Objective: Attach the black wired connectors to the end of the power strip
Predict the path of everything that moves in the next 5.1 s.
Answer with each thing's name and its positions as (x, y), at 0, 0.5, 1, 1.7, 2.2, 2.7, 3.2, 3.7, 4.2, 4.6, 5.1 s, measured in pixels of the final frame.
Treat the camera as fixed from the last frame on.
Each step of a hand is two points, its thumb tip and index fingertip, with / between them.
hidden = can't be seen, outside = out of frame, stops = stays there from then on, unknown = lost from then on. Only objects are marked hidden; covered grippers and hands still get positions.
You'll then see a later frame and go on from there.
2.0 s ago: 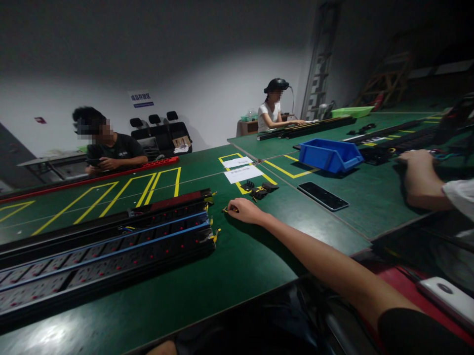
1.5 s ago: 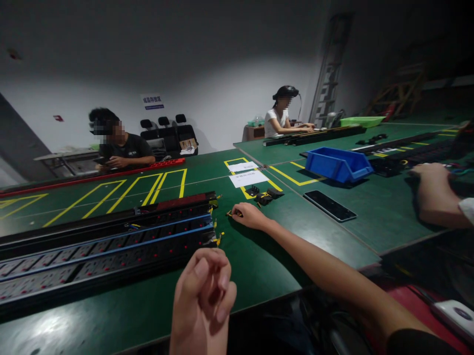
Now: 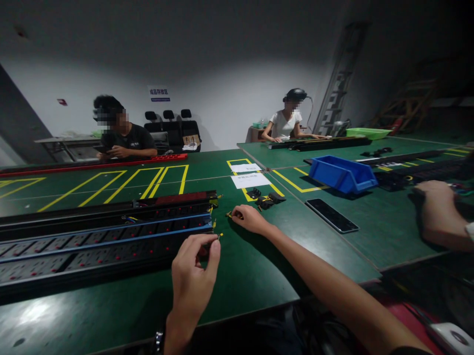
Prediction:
right hand: (233, 218)/(233, 218) (257, 202)/(257, 206) (261, 208)/(260, 211) (240, 212)/(239, 213) (217, 227)/(216, 227) (214, 230)/(213, 230) (214, 234)/(216, 234) (213, 235)/(215, 239) unknown

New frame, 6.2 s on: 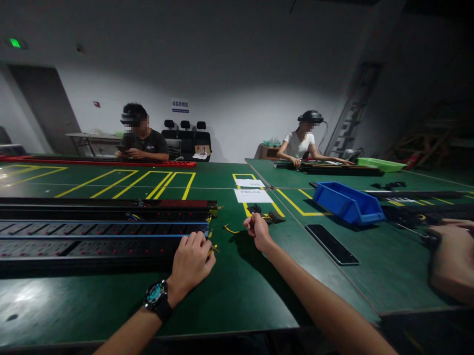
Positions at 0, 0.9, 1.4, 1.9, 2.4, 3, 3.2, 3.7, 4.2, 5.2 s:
black plastic connector: (255, 209) (255, 209) (255, 209) (255, 209) (255, 209) (254, 211) (253, 210) (244, 213) (240, 219) (239, 224)
right hand: (251, 213)/(247, 223) (249, 215)/(244, 225) (248, 214)/(243, 226) (245, 214)/(241, 226) (246, 213)/(241, 226) (253, 212)/(255, 206) (251, 214)/(254, 210) (241, 215)/(243, 221) (246, 220)/(241, 216) (242, 225)/(247, 223)

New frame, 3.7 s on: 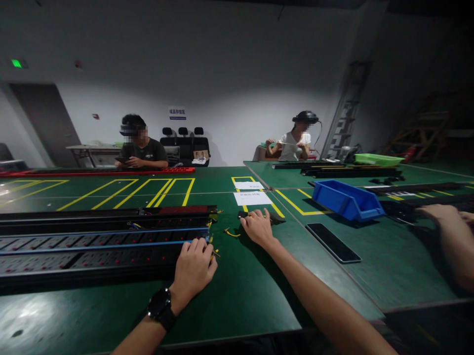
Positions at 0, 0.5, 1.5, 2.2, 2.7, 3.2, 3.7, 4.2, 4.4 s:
black plastic connector: (244, 216) (241, 222) (240, 227) (243, 223) (227, 256) (221, 253) (218, 252) stops
left hand: (211, 255)/(210, 255) (212, 255)/(211, 254) (212, 256)/(211, 255) (215, 257)/(211, 256) (222, 260)/(213, 258) (216, 260)/(212, 257) stops
right hand: (241, 218)/(244, 224) (247, 223)/(242, 219) (243, 228)/(247, 226) (246, 225)/(249, 229) (228, 261)/(230, 259) (222, 256)/(220, 254) (221, 252)/(214, 244) (221, 253)/(214, 249) (221, 253)/(214, 249)

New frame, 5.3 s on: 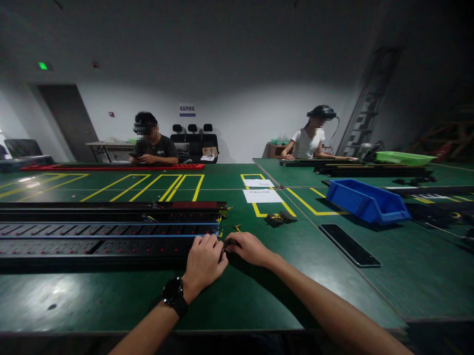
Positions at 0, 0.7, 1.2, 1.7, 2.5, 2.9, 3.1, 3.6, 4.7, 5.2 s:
right hand: (230, 248)/(224, 245) (230, 247)/(224, 244) (230, 247)/(224, 245) (230, 247)/(224, 245) (230, 248)/(224, 246) (230, 247)/(224, 245) (230, 247)/(224, 245) (230, 247)/(224, 244) (230, 248)/(224, 246) (242, 234)/(234, 228)

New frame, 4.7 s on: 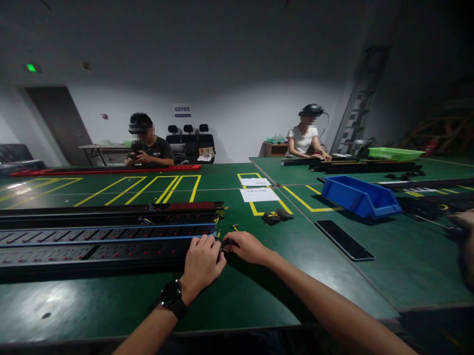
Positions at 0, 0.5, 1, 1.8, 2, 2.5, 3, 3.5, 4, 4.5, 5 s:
short yellow wire: hidden hidden hidden (246, 215) (237, 223) (232, 225) (218, 219) (219, 221) (223, 220) (219, 222) (223, 231)
left hand: (221, 252)/(219, 252) (220, 251)/(219, 252) (220, 251)/(219, 251) (223, 251)/(217, 249) (224, 243)/(219, 240) (230, 227)/(228, 226) (216, 222)/(218, 221) (217, 225)/(218, 227) stops
right hand: (228, 248)/(222, 246) (239, 233)/(231, 228) (272, 217)/(270, 216) (250, 213)/(249, 213) (240, 220)/(238, 220) (235, 222)/(234, 221) (240, 216)/(237, 214) (241, 217)/(239, 221) (248, 211)/(246, 218) (247, 212)/(244, 220) (242, 229)/(238, 225)

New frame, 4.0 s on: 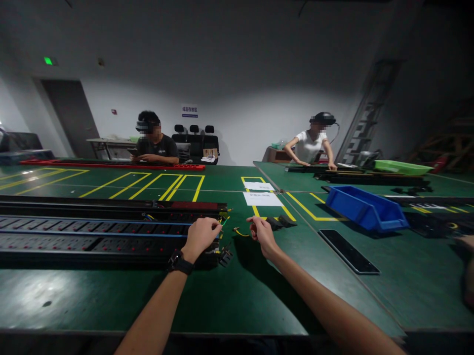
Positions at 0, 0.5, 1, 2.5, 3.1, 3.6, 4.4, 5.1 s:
black connector with flat plate: hidden (287, 222) (287, 222) hidden (283, 207) (251, 215) (233, 229) (228, 236)
curved yellow wire: (241, 234) (241, 234) (239, 232) (261, 228) stops
short yellow wire: (225, 222) (221, 224) (225, 233) (225, 233) (225, 233) (226, 232) hidden hidden
right hand: (251, 214)/(248, 222) (250, 215)/(246, 223) (243, 232)/(240, 227) (271, 225)/(274, 223) (279, 208)/(281, 206) (258, 214)/(259, 209) (240, 225)/(240, 221) (240, 235)/(235, 232)

